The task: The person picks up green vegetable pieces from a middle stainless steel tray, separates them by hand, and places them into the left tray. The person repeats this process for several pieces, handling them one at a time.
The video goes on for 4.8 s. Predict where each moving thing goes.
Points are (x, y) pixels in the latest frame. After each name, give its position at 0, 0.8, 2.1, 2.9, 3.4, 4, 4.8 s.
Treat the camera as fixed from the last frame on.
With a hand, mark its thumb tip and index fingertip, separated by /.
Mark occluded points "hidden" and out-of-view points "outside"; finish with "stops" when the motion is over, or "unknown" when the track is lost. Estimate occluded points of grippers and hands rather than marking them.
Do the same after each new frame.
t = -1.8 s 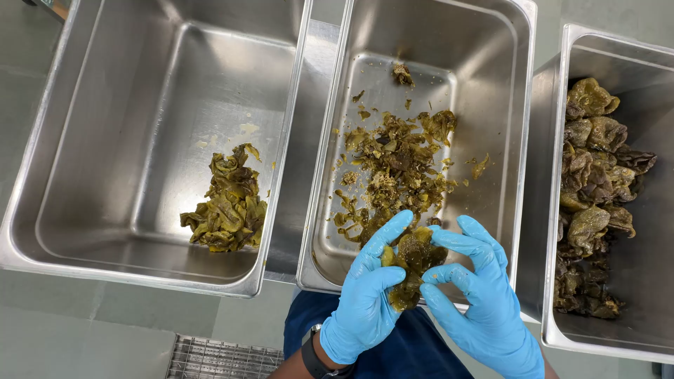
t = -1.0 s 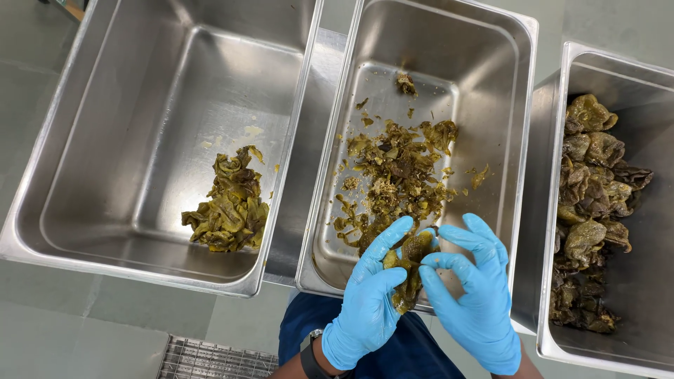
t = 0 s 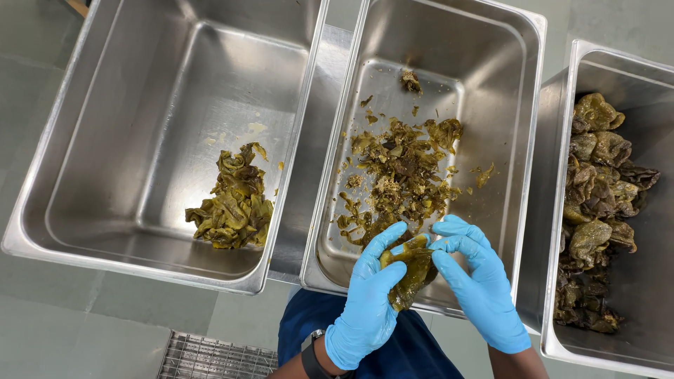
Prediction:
roasted green pepper piece: (411, 270) (412, 267) (396, 261) (395, 256) (394, 255) (397, 255) (398, 258)
left hand: (401, 267)/(404, 227) (402, 262)/(404, 224) (374, 244)/(380, 215) (366, 241)/(373, 211) (369, 243)/(376, 212) (380, 247)/(387, 215) (382, 247)/(386, 216)
right hand: (434, 257)/(432, 247) (444, 248)/(436, 233) (462, 248)/(460, 234) (542, 232)/(547, 218) (508, 239)/(503, 215) (418, 259)/(425, 234) (438, 238)/(426, 233)

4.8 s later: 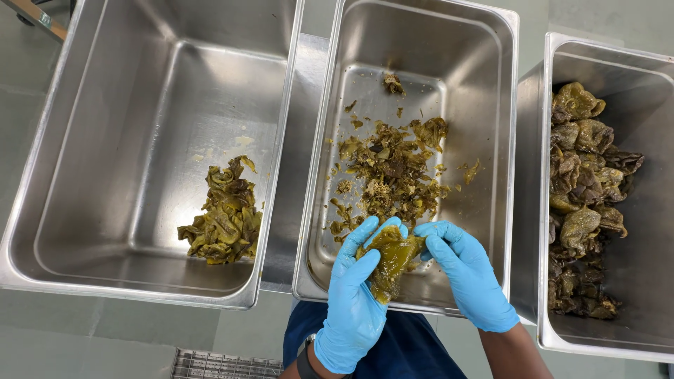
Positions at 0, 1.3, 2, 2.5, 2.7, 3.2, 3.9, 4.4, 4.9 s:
roasted green pepper piece: (390, 261) (391, 269) (387, 269) (386, 269) (388, 269) (386, 268) (383, 270) (392, 269) (436, 295)
left hand: (371, 251)/(375, 220) (370, 253)/(378, 222) (361, 256)/(368, 221) (363, 254)/(369, 223) (362, 256)/(371, 224) (361, 252)/(369, 221) (358, 255)/(368, 225) (346, 261)/(373, 218) (358, 241)/(397, 222)
right hand: (429, 238)/(417, 234) (423, 267)/(422, 252) (440, 235)/(444, 226) (423, 252)/(412, 254) (435, 246)/(426, 251) (446, 238)/(431, 223) (418, 249)/(434, 235) (427, 266)/(406, 248) (457, 283)/(434, 254)

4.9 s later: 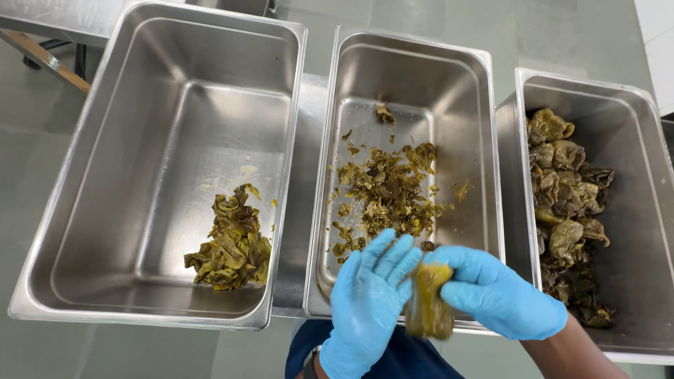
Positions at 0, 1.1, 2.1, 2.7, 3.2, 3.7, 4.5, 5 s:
roasted green pepper piece: (431, 300) (373, 298) (383, 297) (382, 294) (362, 291) (361, 290) (373, 284) (378, 281)
left hand: (355, 252)/(390, 232) (307, 290)/(370, 223) (361, 292)/(382, 228) (356, 287)/(380, 224) (332, 283)/(359, 234) (330, 279)/(359, 229) (318, 258)/(368, 214) (313, 255)/(369, 210)
right hand: (449, 286)/(427, 261) (391, 301)/(394, 286) (410, 285)/(412, 256) (429, 250)/(432, 247) (463, 238)/(444, 223) (428, 239)/(431, 217) (397, 314)/(392, 284) (422, 296)/(423, 282)

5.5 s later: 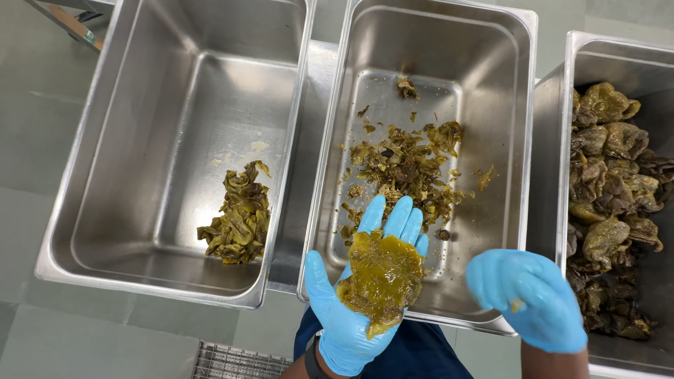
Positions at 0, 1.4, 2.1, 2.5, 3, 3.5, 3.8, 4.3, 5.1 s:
roasted green pepper piece: (382, 280) (382, 259) (375, 249) (383, 253) (397, 257) (413, 247) (420, 242) (446, 247) (471, 233)
left hand: (309, 253)/(380, 213) (300, 242)/(366, 181) (306, 248)/(359, 183) (301, 247)/(366, 179) (342, 264)/(380, 190) (480, 343)/(467, 207) (391, 244)/(368, 184) (441, 284)/(449, 244) (449, 303)/(445, 265)
right hand: (480, 279)/(474, 281) (421, 310)/(408, 294) (426, 313)/(412, 308) (453, 335)/(458, 330) (434, 261)/(422, 236) (468, 235)/(416, 215) (494, 235)/(418, 219) (527, 267)/(437, 232) (558, 263)/(479, 217)

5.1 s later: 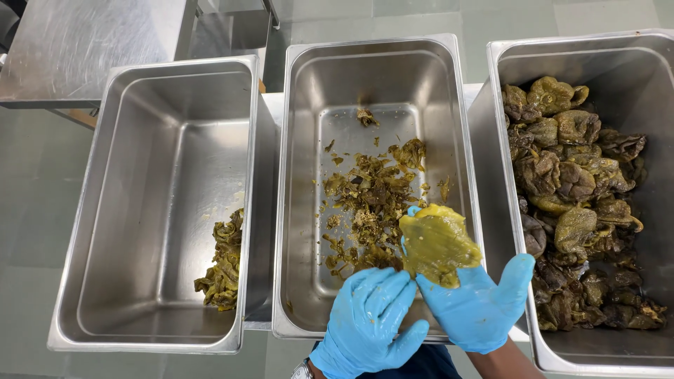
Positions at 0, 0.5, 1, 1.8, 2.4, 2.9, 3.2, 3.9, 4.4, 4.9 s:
roasted green pepper piece: (438, 245) (438, 249) (429, 253) (453, 252) (434, 251) (434, 253) (433, 257) (366, 271) (356, 263) (345, 254)
left hand: (422, 320)/(410, 283) (430, 304)/(407, 252) (446, 319)/(428, 264) (359, 308)/(338, 310) (373, 277)/(346, 232) (295, 265)/(353, 230) (332, 261)/(365, 240) (279, 279)/(352, 233) (428, 315)/(377, 231) (222, 359)/(234, 286)
right hand: (530, 262)/(440, 228) (528, 267)/(432, 231) (517, 282)/(425, 247) (544, 261)/(450, 222) (511, 253)/(439, 233) (505, 244)/(429, 225) (430, 278)/(430, 249) (487, 296)/(417, 243) (454, 263)/(373, 252) (422, 230)/(339, 226)

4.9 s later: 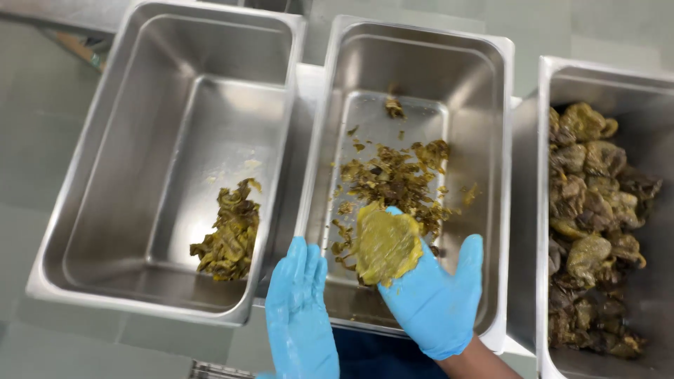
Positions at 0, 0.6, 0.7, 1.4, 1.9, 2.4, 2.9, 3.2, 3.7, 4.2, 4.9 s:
roasted green pepper piece: (386, 245) (249, 205) (191, 240) (191, 240) hidden hidden hidden hidden hidden hidden hidden
left hand: (277, 336)/(287, 261) outside/(95, 358) outside/(91, 354) (276, 244)/(295, 220) (416, 272)/(409, 266) (415, 275)/(411, 278) (405, 278)/(403, 279) (412, 280)/(409, 282) (416, 278)/(412, 279) (412, 278)/(410, 281) (410, 285)/(409, 287)
right hand: (481, 236)/(395, 217) (297, 168)/(297, 137) (239, 189)/(202, 170) unknown

